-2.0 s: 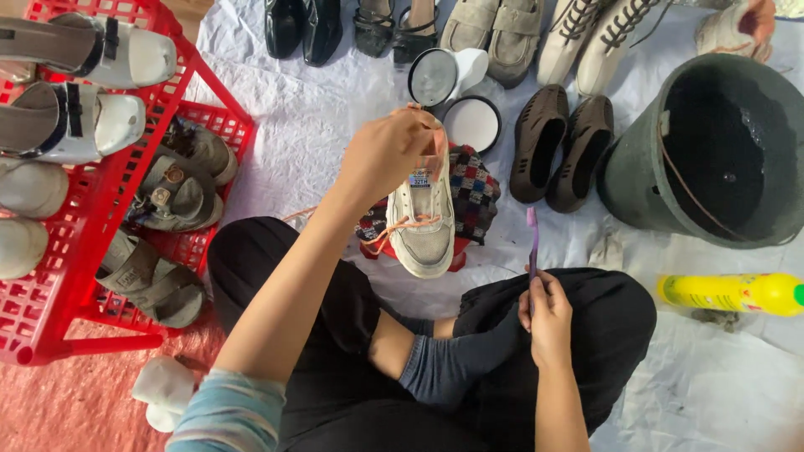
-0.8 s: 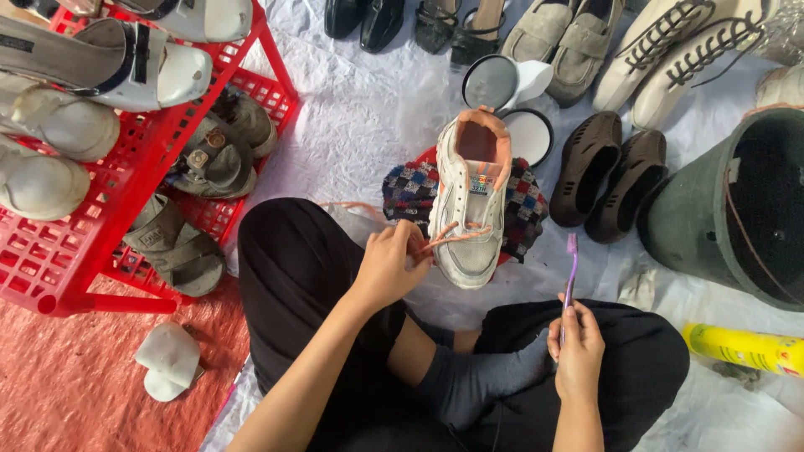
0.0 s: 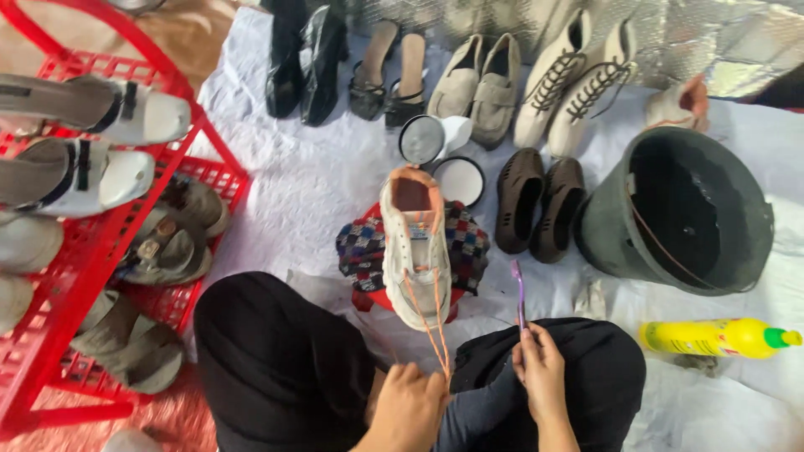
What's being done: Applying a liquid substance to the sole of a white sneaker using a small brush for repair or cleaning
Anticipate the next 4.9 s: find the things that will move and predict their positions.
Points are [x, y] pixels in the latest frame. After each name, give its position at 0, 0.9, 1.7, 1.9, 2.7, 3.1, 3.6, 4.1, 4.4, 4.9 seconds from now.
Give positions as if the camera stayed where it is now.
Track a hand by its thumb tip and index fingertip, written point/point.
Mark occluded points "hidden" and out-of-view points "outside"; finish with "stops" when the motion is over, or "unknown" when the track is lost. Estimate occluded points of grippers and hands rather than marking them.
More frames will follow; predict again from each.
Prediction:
purple toothbrush: [521, 305] [728, 255] [692, 226] [717, 249] [722, 253] [709, 249] [492, 282] [487, 284] stops
left hand: [452, 386]/[436, 394] [408, 365]/[388, 376] [412, 369]/[400, 372] [413, 371]/[408, 361] [414, 367]/[408, 366] [432, 354]/[428, 345] [480, 360]/[470, 336] [480, 358]/[455, 328] [461, 350]/[470, 367] [444, 396]/[438, 402]
right hand: [524, 332]/[517, 326] [761, 281]/[759, 287] [704, 235]/[711, 240] [710, 280]/[709, 283] [713, 285]/[708, 284] [703, 279]/[693, 272] [506, 319]/[497, 314] [502, 317]/[494, 313] [502, 317]/[498, 311] [502, 299]/[499, 294]

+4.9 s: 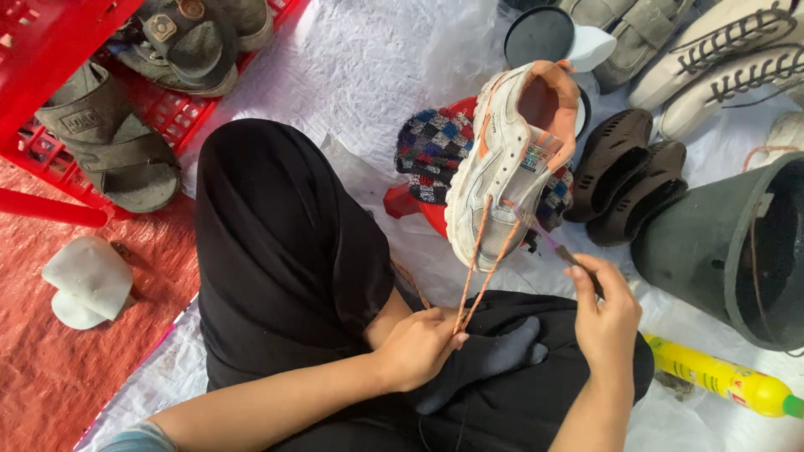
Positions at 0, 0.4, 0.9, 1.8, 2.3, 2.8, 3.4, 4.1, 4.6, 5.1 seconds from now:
white sneaker with orange laces: [513, 166] [513, 164] [510, 165] [514, 167] [515, 171] [514, 176] [522, 178] [514, 183] [515, 176] [517, 175]
purple toothbrush: [559, 250] [538, 247] [546, 254] [562, 152] [553, 122] [522, 124] [586, 69] [484, 127] [506, 89] [516, 80]
right hand: [578, 269]/[573, 261] [563, 277]/[557, 268] [567, 277]/[563, 268] [601, 188]/[598, 178] [593, 146]/[604, 145] [563, 117]/[569, 105] [601, 74]/[621, 71] [547, 106]/[528, 106] [559, 131]/[545, 82] [557, 168]/[549, 94]

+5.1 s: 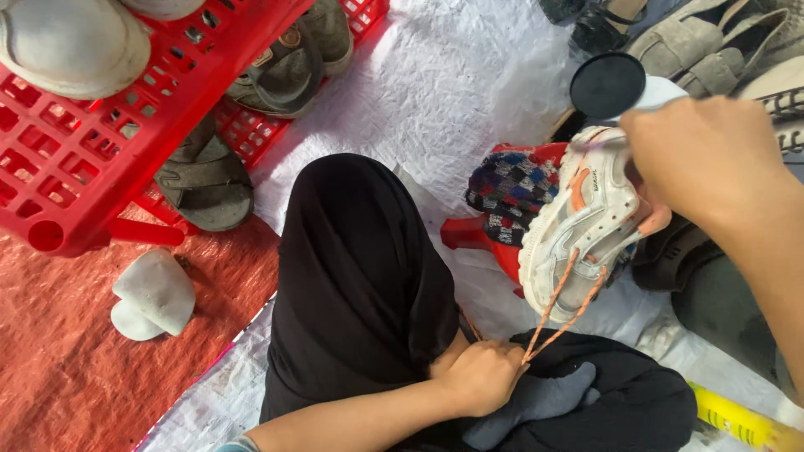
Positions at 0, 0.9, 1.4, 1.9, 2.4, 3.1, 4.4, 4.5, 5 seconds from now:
white sneaker with orange laces: [584, 221] [594, 225] [544, 194] [551, 197] [569, 214] [584, 218] [561, 202] [560, 202] [589, 228]
purple toothbrush: [613, 141] [786, 357] [735, 368] outside [631, 306] [615, 320] [637, 154] [632, 151] [669, 199]
left hand: [527, 369]/[512, 369] [523, 377]/[527, 366] [502, 357]/[495, 350] [511, 362]/[503, 357] [525, 329]/[508, 320] [541, 307]/[537, 316] [491, 281]/[508, 310] [495, 286]/[512, 316] [492, 310]/[511, 329]
right hand: [648, 231]/[645, 158] [755, 394]/[754, 399] [715, 393]/[724, 389] outside [623, 347]/[621, 331] [610, 359]/[606, 343] [643, 151]/[629, 147] [646, 160]/[633, 157] [686, 221]/[673, 213]

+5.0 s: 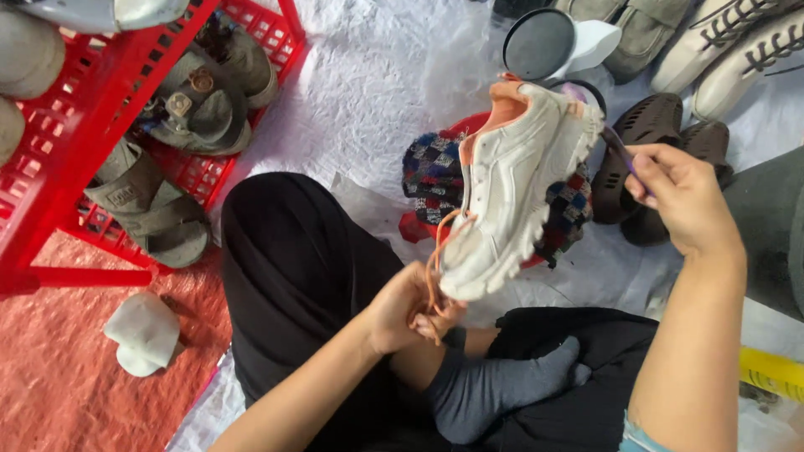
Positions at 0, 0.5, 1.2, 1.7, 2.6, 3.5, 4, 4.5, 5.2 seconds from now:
white sneaker with orange laces: [515, 186] [494, 174] stops
purple toothbrush: [612, 138] [569, 158] [550, 215] [535, 242] [559, 239] [556, 236] [536, 262] [545, 237] [541, 250]
left hand: [434, 289]/[459, 305] [409, 253]/[422, 274] [431, 284]/[411, 260] [432, 282]/[412, 265] [433, 276]/[426, 271] [428, 280]/[428, 275] [428, 279]/[428, 280] [429, 265]/[426, 275] [435, 267]/[424, 282]
right hand: [635, 156]/[622, 152] [593, 202]/[587, 185] [566, 243]/[561, 226] [583, 278]/[573, 253] [594, 290]/[586, 265] [585, 288]/[578, 265] [572, 307]/[565, 283] [570, 280]/[566, 266] [573, 290]/[566, 275]

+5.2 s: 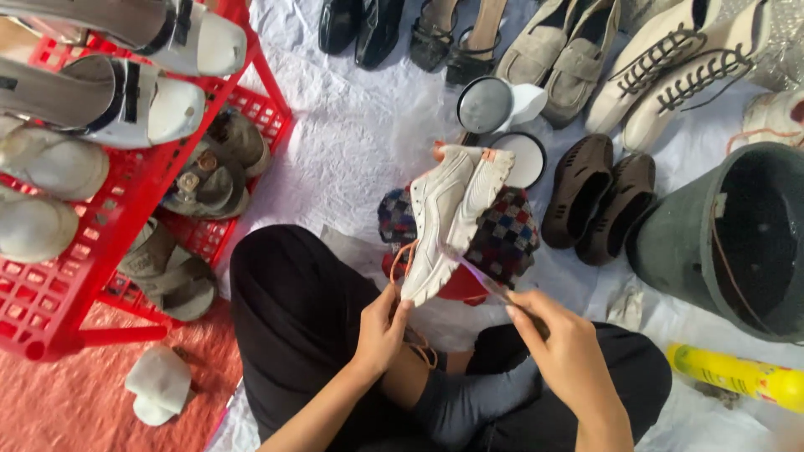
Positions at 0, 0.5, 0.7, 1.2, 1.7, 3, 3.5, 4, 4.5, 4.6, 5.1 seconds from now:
purple toothbrush: [486, 280] [508, 236] [513, 221] [504, 244] [517, 223] [492, 234] [513, 196] [521, 188] [528, 216] [543, 200] [509, 206]
left hand: [407, 300]/[400, 313] [407, 303]/[399, 319] [408, 304]/[403, 317] [409, 304]/[400, 319] [408, 303]/[398, 319] [409, 304]/[403, 319] [409, 305]/[402, 318] [409, 304]/[407, 315] [408, 304]/[419, 293] stops
right hand: [512, 310]/[508, 298] [529, 259]/[527, 245] [537, 248]/[534, 240] [527, 271]/[525, 261] [527, 250]/[524, 244] [505, 281]/[504, 244] [513, 243]/[519, 211] [519, 228]/[527, 196] [529, 259]/[537, 230] [541, 246]/[548, 217] [515, 245]/[518, 215]

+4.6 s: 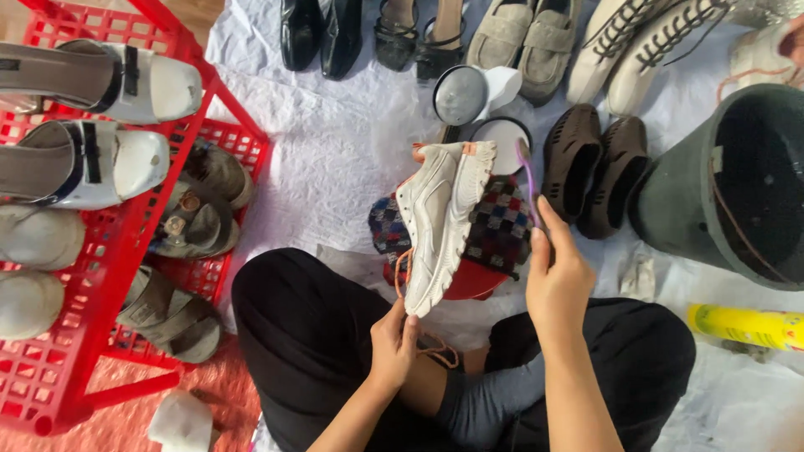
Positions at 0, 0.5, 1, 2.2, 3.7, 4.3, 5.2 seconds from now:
white sneaker with orange laces: [441, 221] [440, 222] [441, 223] [442, 224] [440, 236] [444, 233] [441, 240]
purple toothbrush: [531, 190] [498, 200] [489, 233] [492, 248] [534, 232] [539, 240] [540, 250]
left hand: [412, 316]/[423, 306] [413, 317]/[424, 307] [416, 317]/[427, 305] [382, 295]/[376, 281] [497, 244]/[480, 243] [508, 243]/[492, 244] [547, 203]/[505, 202]
right hand: [537, 237]/[540, 206] [511, 239]/[509, 208] [508, 273]/[503, 239] [509, 290]/[505, 254] [548, 271]/[547, 245] [546, 271]/[542, 246] [549, 284]/[545, 260]

